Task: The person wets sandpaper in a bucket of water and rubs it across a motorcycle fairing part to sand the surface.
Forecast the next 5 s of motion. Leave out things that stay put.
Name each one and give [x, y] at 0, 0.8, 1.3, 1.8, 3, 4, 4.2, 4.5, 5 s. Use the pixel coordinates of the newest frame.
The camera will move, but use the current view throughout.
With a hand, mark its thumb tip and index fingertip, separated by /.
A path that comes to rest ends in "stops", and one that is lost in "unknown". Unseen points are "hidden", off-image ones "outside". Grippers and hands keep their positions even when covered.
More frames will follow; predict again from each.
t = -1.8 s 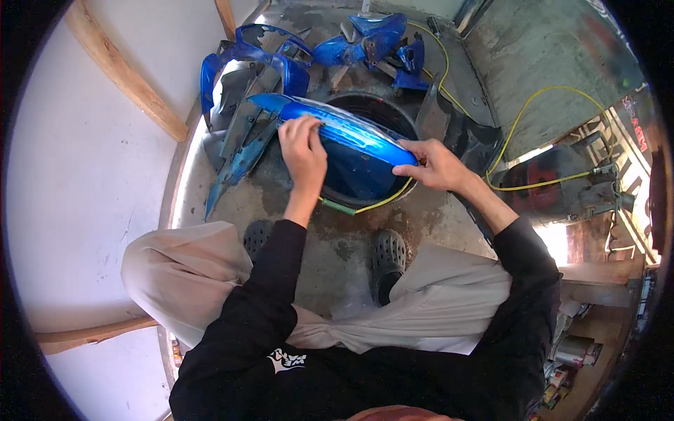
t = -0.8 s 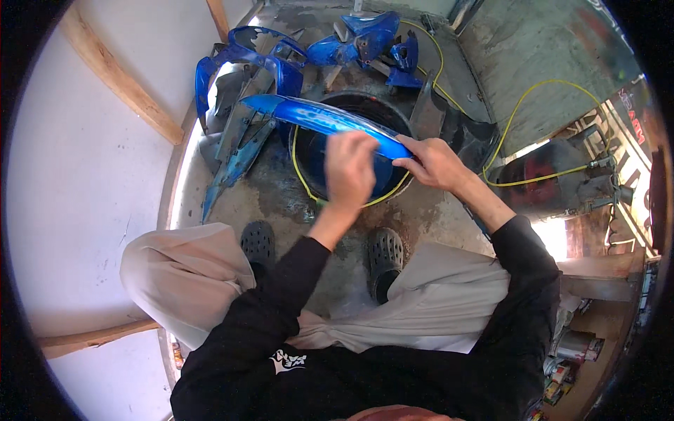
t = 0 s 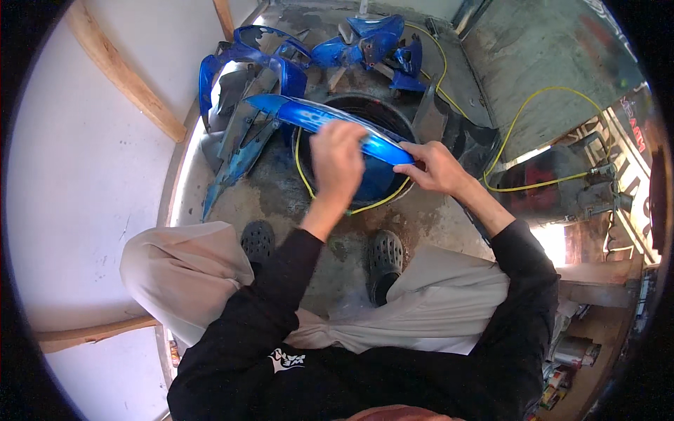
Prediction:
long blue motorcycle fairing panel: [369, 140] [351, 136] [355, 136] [341, 126] [351, 138] [343, 127] [361, 138] [348, 130] [347, 130]
dark piece of sandpaper: [332, 124] [329, 122] [343, 127] hidden [329, 121] [376, 149] [386, 155] [400, 164] [403, 165]
left hand: [358, 139]/[365, 132] [332, 123]/[337, 117] [345, 130]/[349, 126] [374, 148]/[381, 144] [332, 124]/[337, 117] [369, 151]/[378, 143] [343, 136]/[351, 126] [378, 153]/[387, 145] [385, 158]/[394, 150]

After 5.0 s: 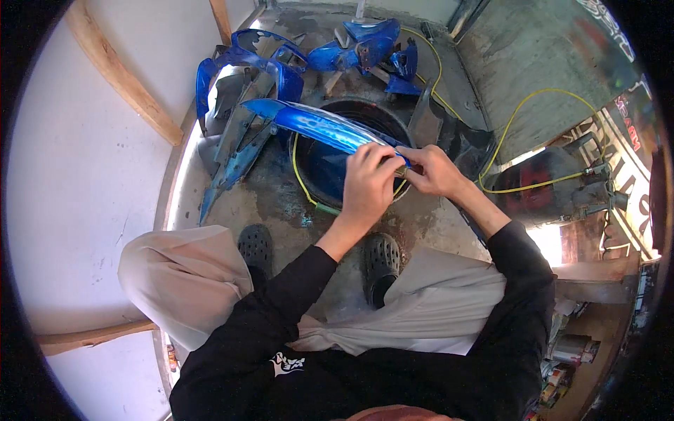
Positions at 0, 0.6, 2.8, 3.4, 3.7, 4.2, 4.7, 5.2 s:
long blue motorcycle fairing panel: [345, 134] [364, 145] [366, 123] [362, 122] [357, 121] [362, 123] [361, 123] [355, 121]
dark piece of sandpaper: [401, 168] hidden hidden hidden hidden hidden [350, 178] [336, 181]
left hand: [383, 162]/[392, 154] [347, 140]/[354, 132] [337, 174]/[337, 163] [336, 177]/[335, 168] [342, 168]/[338, 159] [340, 177]/[343, 166] [353, 175]/[346, 167] [347, 171]/[338, 164]
right hand: [394, 171]/[393, 153] [393, 174]/[390, 151] [409, 133]/[404, 114] stops

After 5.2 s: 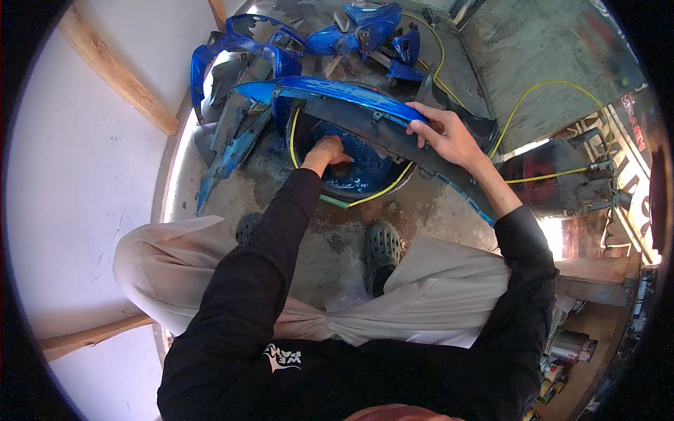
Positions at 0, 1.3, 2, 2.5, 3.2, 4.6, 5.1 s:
long blue motorcycle fairing panel: [363, 109] [350, 109] [363, 112] [375, 118] [379, 122] [359, 117] [379, 117]
dark piece of sandpaper: [341, 169] [329, 152] [345, 160] [351, 155] [357, 163] [374, 90] [356, 168]
left hand: [353, 160]/[343, 152] [322, 147]/[330, 142] [354, 156]/[356, 150] [341, 151]/[345, 142] [347, 156]/[355, 155] [370, 75]/[390, 76] [352, 154]/[362, 157]
right hand: [416, 124]/[410, 104] [400, 132]/[393, 113] [414, 137]/[407, 120] [416, 140]/[409, 121] [413, 145]/[407, 125] [391, 113]/[386, 98] [401, 115]/[394, 98]

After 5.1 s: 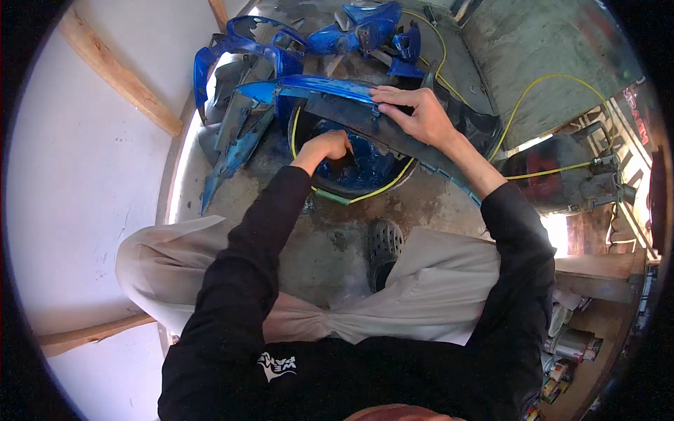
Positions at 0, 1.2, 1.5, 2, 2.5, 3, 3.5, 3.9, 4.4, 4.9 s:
long blue motorcycle fairing panel: [358, 109] [342, 110] [344, 108] [356, 118] [356, 108] [348, 105] [347, 106] [352, 109] [344, 109] [343, 106]
dark piece of sandpaper: [342, 163] [359, 82] [378, 67] [332, 110] [333, 137] [334, 155] [371, 79] [392, 74] [304, 81] [327, 157]
left hand: [337, 149]/[347, 151] [344, 76]/[363, 78] [361, 52]/[377, 55] [318, 100]/[326, 103] [327, 147]/[329, 142] [324, 148]/[328, 148] [357, 73]/[364, 79] [378, 55]/[387, 57] [292, 72]/[292, 77] [322, 140]/[333, 140]
right hand: [380, 105]/[371, 89] [361, 91]/[362, 89] [363, 92]/[370, 97] [352, 98]/[349, 88] [377, 101]/[379, 91] [380, 89]/[373, 85] [385, 84]/[378, 88] [381, 88]/[384, 98] [354, 103]/[340, 82] [362, 102]/[348, 84]

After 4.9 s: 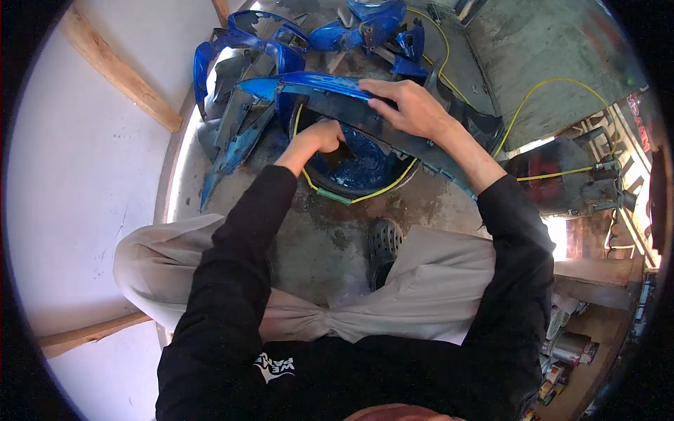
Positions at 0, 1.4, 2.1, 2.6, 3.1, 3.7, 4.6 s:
long blue motorcycle fairing panel: [356, 106] [351, 106] [358, 103] [344, 104] [333, 108] [337, 100] [346, 112]
dark piece of sandpaper: [336, 156] [366, 74] [334, 66] [303, 79] [273, 92] [379, 114] [391, 126]
left hand: [332, 139]/[343, 139] [350, 66]/[354, 71] [328, 56]/[326, 50] [288, 76]/[287, 68] [286, 99]/[289, 85] [360, 124]/[367, 104] [373, 137]/[380, 115]
right hand: [376, 103]/[362, 84] [376, 103]/[372, 87] [375, 109]/[375, 86] [366, 128]/[366, 95] [360, 138]/[366, 108] [377, 130]/[380, 104] [379, 145]/[380, 122]

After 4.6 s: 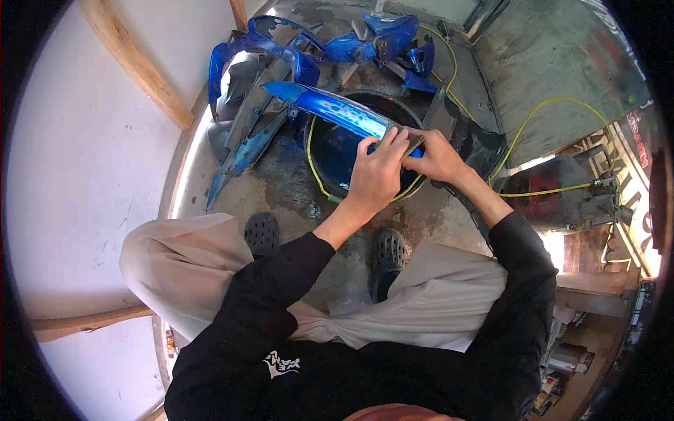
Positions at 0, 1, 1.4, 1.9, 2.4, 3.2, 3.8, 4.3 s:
long blue motorcycle fairing panel: [363, 122] [360, 121] [367, 124] [362, 117] [363, 125] [384, 133] [364, 124] [380, 137]
dark piece of sandpaper: [405, 138] [386, 134] [402, 140] [378, 130] [330, 114] [377, 125] [379, 135] [366, 129]
left hand: [388, 147]/[396, 127] [371, 142]/[381, 124] [385, 155]/[396, 134] [368, 143]/[377, 124] [333, 126]/[339, 111] [376, 143]/[386, 125] [374, 142]/[381, 127] [368, 144]/[375, 129]
right hand: [393, 156]/[394, 134] [392, 161]/[401, 138] [394, 160]/[399, 133] [400, 157]/[398, 126] [396, 157]/[397, 134] [407, 162]/[406, 145] [403, 168]/[406, 155] [404, 166]/[402, 144]

